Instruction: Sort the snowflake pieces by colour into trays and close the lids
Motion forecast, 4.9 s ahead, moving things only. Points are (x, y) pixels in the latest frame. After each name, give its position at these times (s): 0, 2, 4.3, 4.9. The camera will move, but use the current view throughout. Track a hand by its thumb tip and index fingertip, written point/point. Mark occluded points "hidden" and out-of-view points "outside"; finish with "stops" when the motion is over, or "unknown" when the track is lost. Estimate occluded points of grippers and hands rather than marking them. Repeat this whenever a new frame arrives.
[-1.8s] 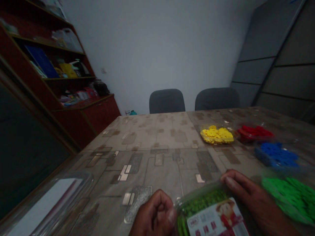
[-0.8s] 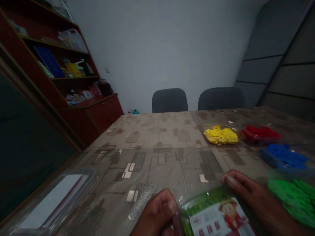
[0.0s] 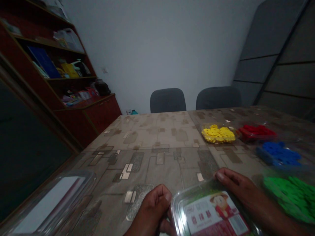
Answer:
clear plastic lid with cartoon label: (212, 212) (203, 213) (204, 219) (202, 208)
clear tray of light green snowflake pieces: (210, 218) (201, 218) (202, 225) (201, 218)
left hand: (174, 192)/(169, 206) (175, 195)/(167, 199) (173, 196)/(170, 201) (173, 192)/(182, 194)
right hand: (213, 171)/(220, 186) (222, 175)/(218, 194) (218, 181)/(219, 195) (211, 172)/(208, 177)

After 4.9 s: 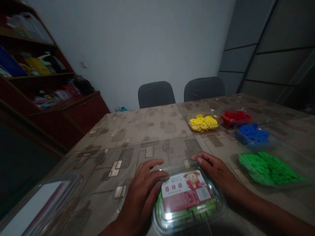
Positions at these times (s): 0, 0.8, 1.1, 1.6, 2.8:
left hand: (158, 181)/(168, 181) (176, 233)/(182, 190) (176, 231)/(180, 183) (170, 216)/(177, 179) (175, 220)/(177, 180)
right hand: (194, 157)/(192, 162) (212, 227)/(185, 171) (204, 211)/(181, 171) (210, 220)/(182, 174) (218, 221)/(187, 179)

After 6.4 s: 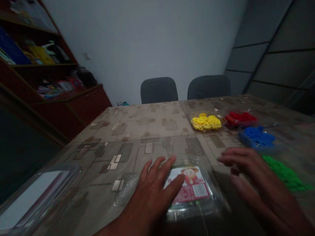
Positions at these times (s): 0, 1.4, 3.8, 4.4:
clear plastic lid with cartoon label: (185, 185) (177, 164) hidden (180, 190)
clear tray of light green snowflake pieces: (185, 191) (177, 175) hidden (177, 187)
left hand: (177, 222)/(183, 176) (156, 185)/(157, 160) unknown
right hand: (223, 175)/(215, 162) (198, 150)/(189, 147) unknown

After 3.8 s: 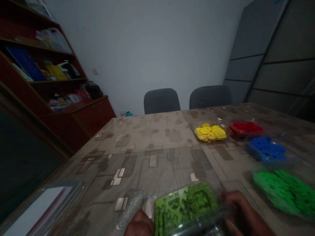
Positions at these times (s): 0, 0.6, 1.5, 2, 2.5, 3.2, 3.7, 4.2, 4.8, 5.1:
clear plastic lid with cartoon label: hidden (189, 211) (184, 196) (184, 196) (181, 191) (181, 186) (180, 183) stops
clear tray of light green snowflake pieces: hidden (185, 208) (184, 204) (184, 204) (181, 199) (181, 194) (180, 191) stops

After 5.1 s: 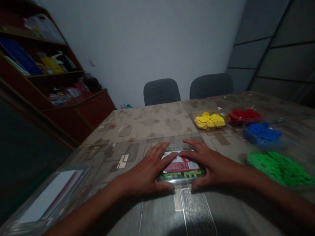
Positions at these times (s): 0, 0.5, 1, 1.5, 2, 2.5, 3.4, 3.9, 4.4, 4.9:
clear plastic lid with cartoon label: (180, 163) (179, 163) (179, 162) (179, 161) (179, 162) (179, 162) (179, 161) (179, 159) (178, 156) (178, 153)
clear tray of light green snowflake pieces: (180, 169) (179, 169) (179, 168) (179, 168) (179, 168) (179, 168) (179, 168) (179, 165) (178, 162) (178, 160)
left hand: (175, 193)/(178, 154) (172, 185)/(176, 154) (173, 185)/(177, 155) (167, 188)/(172, 155) (166, 189)/(170, 158) (166, 188)/(170, 159) (179, 189)/(177, 162) (179, 183)/(180, 169) (177, 178)/(178, 168) (170, 173)/(173, 169)
right hand: (194, 189)/(178, 154) (193, 188)/(181, 161) (197, 179)/(188, 172) (196, 186)/(191, 173) (195, 180)/(191, 174) (195, 180)/(196, 180) (191, 183)/(183, 161) (196, 180)/(192, 171) (193, 172)/(193, 168) (194, 171)/(190, 167)

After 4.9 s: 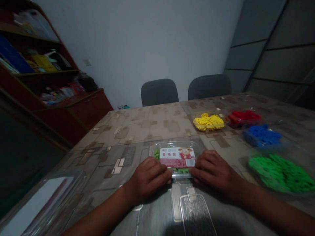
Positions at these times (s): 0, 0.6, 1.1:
clear plastic lid with cartoon label: (177, 157) (177, 157) (176, 148)
left hand: (168, 179)/(172, 175) (170, 179)/(173, 177) (171, 159)/(171, 159)
right hand: (195, 177)/(190, 173) (193, 174)/(187, 175) (192, 157)/(188, 158)

